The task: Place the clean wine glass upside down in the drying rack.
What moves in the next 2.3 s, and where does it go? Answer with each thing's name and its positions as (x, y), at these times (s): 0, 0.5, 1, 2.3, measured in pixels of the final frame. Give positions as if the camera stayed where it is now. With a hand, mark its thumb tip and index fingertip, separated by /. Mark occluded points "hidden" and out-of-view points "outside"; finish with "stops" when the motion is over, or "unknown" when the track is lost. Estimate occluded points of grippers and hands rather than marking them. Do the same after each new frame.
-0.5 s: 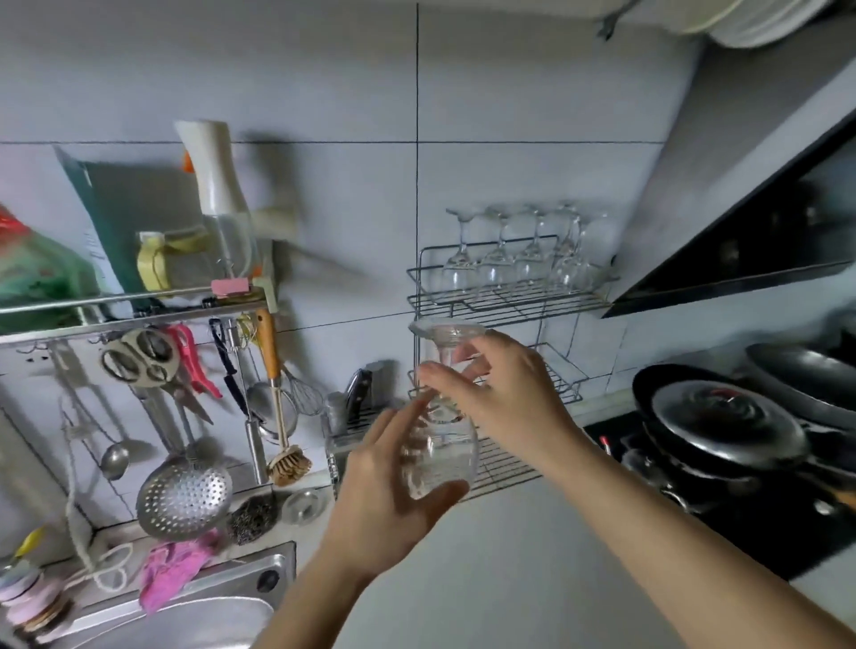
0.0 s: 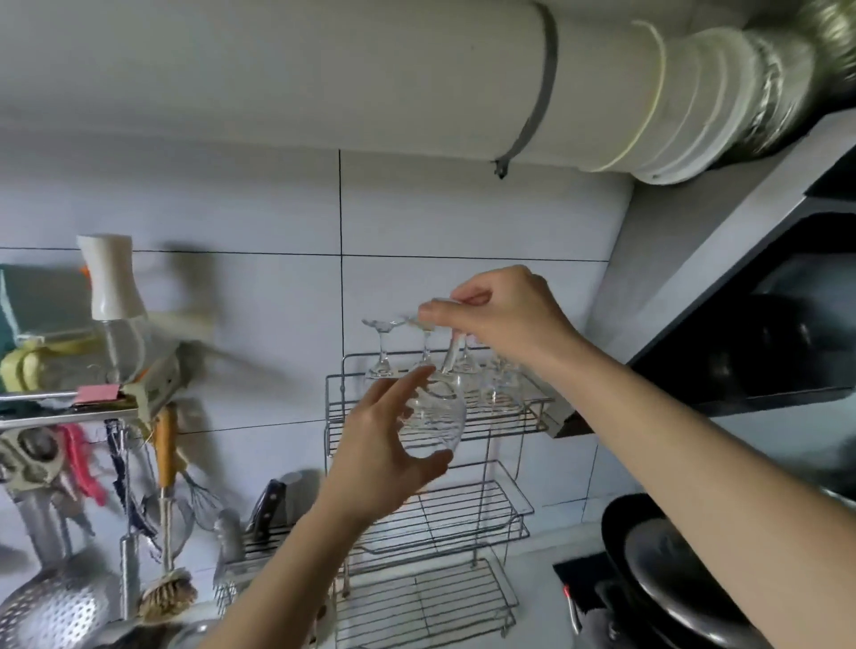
clear wine glass: (439, 388) (466, 347) (458, 358) (462, 380)
left hand: (451, 454)/(433, 363) (483, 379)/(452, 332) (471, 383)/(436, 349) (473, 404)/(439, 369)
right hand: (416, 307)/(455, 309) (451, 287)/(470, 284) (439, 315)/(450, 296) (442, 338)/(455, 324)

